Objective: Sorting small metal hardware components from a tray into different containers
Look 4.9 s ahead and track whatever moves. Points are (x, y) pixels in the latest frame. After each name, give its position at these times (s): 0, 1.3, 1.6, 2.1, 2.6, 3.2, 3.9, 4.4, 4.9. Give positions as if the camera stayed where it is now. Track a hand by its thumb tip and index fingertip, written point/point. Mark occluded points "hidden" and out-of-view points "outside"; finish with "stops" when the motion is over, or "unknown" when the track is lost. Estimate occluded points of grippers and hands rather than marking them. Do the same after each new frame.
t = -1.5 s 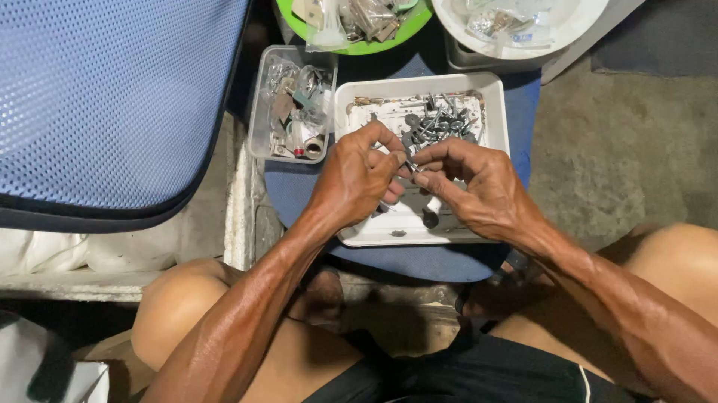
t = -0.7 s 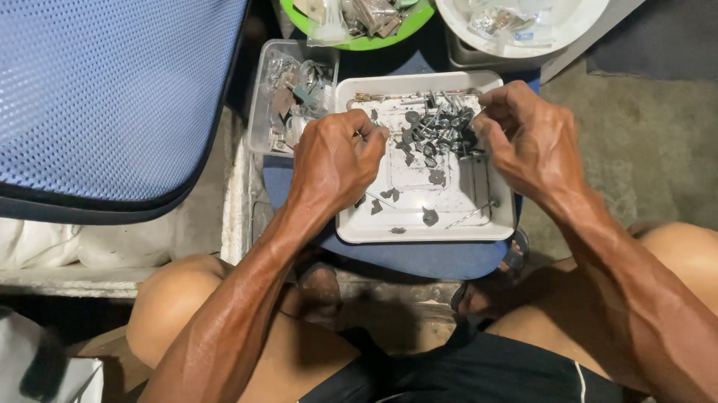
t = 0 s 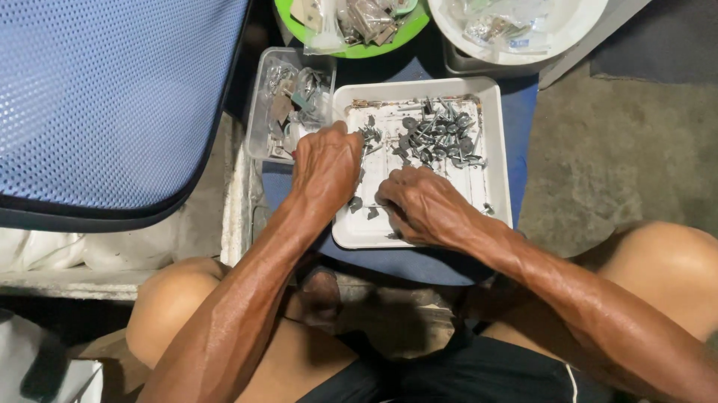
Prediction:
pile of roofing nails and washers: (440, 137) (440, 137) (423, 140) (395, 184) (405, 191) stops
metal roofing nail: hidden hidden hidden hidden hidden hidden (443, 154) (434, 172) (428, 163)
left hand: (344, 161)/(348, 161) (351, 191)/(357, 189) (359, 193)/(362, 196) (365, 194)/(375, 173) (362, 166)/(374, 164) (372, 199)/(377, 189) (416, 163)/(424, 166) (414, 170)/(421, 179) (352, 186)/(361, 187)
right hand: (393, 209)/(386, 205) (391, 223)/(386, 223) (442, 147)/(432, 110) (425, 210)/(411, 199) (468, 148)/(455, 123) (428, 170)/(425, 156) (448, 165)/(452, 140) (444, 181)/(440, 171) (430, 177)/(432, 164)

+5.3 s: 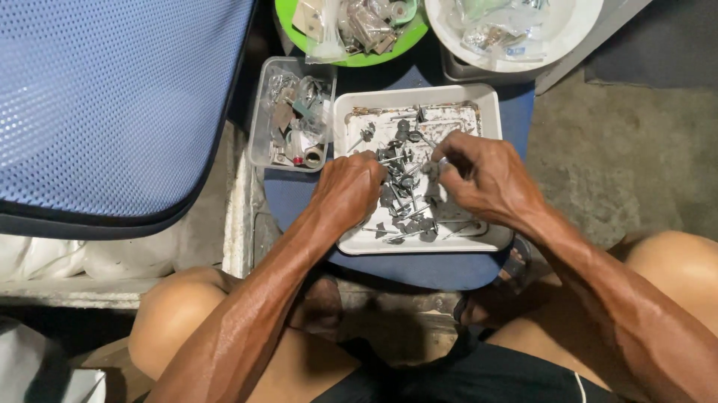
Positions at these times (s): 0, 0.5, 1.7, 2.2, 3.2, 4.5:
metal roofing nail: (442, 163) (485, 125) hidden hidden hidden hidden
left hand: (376, 188)/(371, 183) (378, 198)/(380, 195) (393, 165)/(397, 155) (414, 179)/(427, 171) (412, 192)/(414, 196) (439, 182)/(436, 166)
right hand: (447, 171)/(441, 165) (491, 130)/(479, 115) (436, 178)/(423, 165) (434, 185)/(432, 176) (436, 193)/(436, 183) (440, 182)/(438, 179)

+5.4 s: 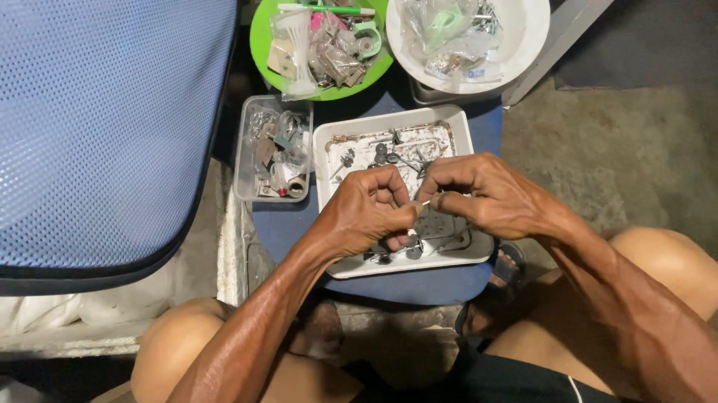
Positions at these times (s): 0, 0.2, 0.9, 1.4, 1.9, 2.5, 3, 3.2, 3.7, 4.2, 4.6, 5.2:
metal roofing nail: (429, 203) (459, 174) hidden hidden hidden hidden hidden hidden hidden hidden hidden hidden
metal roofing nail: hidden hidden hidden (410, 179) (409, 188) (446, 170) hidden hidden hidden hidden hidden hidden
metal roofing nail: hidden hidden hidden hidden hidden hidden hidden hidden (420, 189) (411, 202) (423, 196) hidden
left hand: (422, 213)/(406, 212) (399, 197)/(377, 203) (399, 195)/(403, 195) (398, 189)/(408, 181) (405, 194)/(411, 192) (400, 182)/(392, 180) (400, 197)/(405, 193) (402, 201)/(411, 186) (408, 199)/(420, 200) (412, 208)/(417, 213) (413, 207)/(413, 197) (377, 180)/(383, 176)
right hand: (430, 196)/(429, 210) (479, 165)/(467, 177) (438, 183)/(430, 168) (422, 174)/(413, 163) (415, 188)/(413, 185) (459, 167)/(455, 167) (465, 202)/(454, 187) (457, 190)/(447, 180) (432, 191)/(422, 185) (430, 199)/(422, 187) (419, 209)/(419, 193) (429, 192)/(426, 183)

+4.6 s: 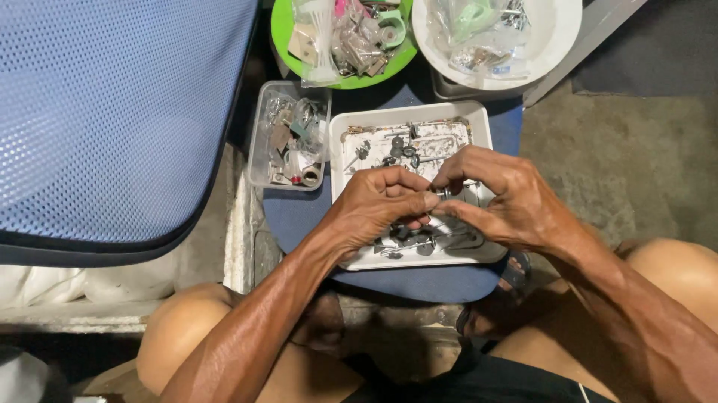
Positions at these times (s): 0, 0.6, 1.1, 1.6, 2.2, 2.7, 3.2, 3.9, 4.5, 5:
left hand: (431, 203)/(429, 193) (393, 174)/(399, 170) (416, 199)/(429, 178) (419, 201)/(426, 202) (426, 189)/(423, 178) (400, 156)/(398, 148) (399, 177)/(405, 175) (405, 189)/(411, 190) (423, 186)/(423, 164) (416, 177)/(405, 168)
right hand: (437, 206)/(438, 189) (443, 189)/(441, 180) (440, 195)/(434, 186) (437, 199)/(428, 190) (442, 182)/(444, 177) (446, 187)/(446, 183) (420, 170)/(425, 153) (438, 177)/(436, 162) (432, 182)/(437, 166) (454, 178)/(453, 170)

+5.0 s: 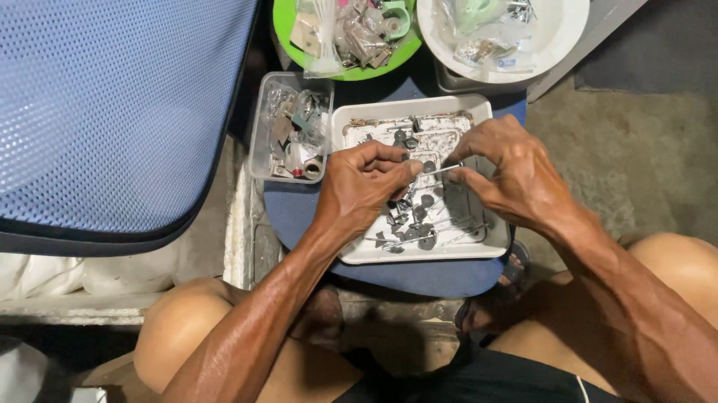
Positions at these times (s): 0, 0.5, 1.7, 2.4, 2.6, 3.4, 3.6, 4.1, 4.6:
left hand: (420, 169)/(408, 159) (403, 167)/(403, 158) (418, 184)/(430, 165) (396, 170)/(404, 170) (396, 172)/(402, 174) (389, 173)/(400, 169) (393, 176)/(399, 175) (398, 178)/(410, 167) (401, 180)/(408, 171)
right hand: (457, 170)/(456, 162) (429, 219)/(422, 215) (436, 178)/(436, 159) (439, 201)/(437, 192) (421, 196)/(420, 184) (414, 202)/(405, 195) (412, 204)/(414, 194) (430, 183)/(432, 189) (414, 230)/(412, 214)

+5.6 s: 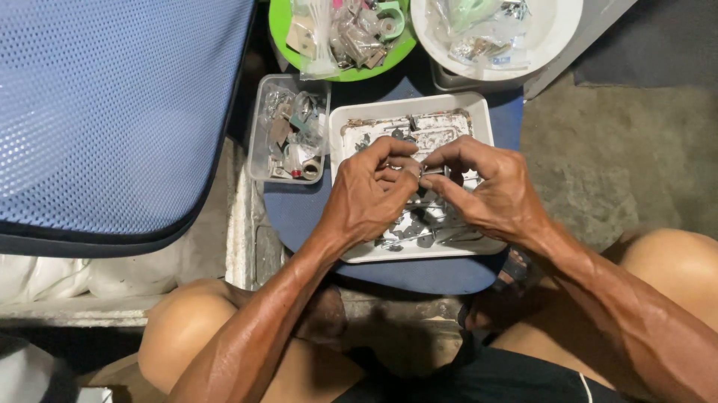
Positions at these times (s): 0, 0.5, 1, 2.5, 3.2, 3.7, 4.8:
metal roofing nail: (429, 170) (446, 179) hidden hidden hidden hidden hidden
left hand: (413, 173)/(417, 153) (412, 180)/(399, 173) (397, 169)/(401, 164) (425, 179)/(424, 165) (408, 165)/(399, 164) (396, 173)/(403, 170) (415, 162)/(408, 154)
right hand: (426, 179)/(429, 166) (453, 184)/(455, 175) (405, 222)/(402, 210) (424, 176)/(429, 169) (441, 214)/(442, 210) (413, 209)/(413, 205) (427, 176)/(422, 182)

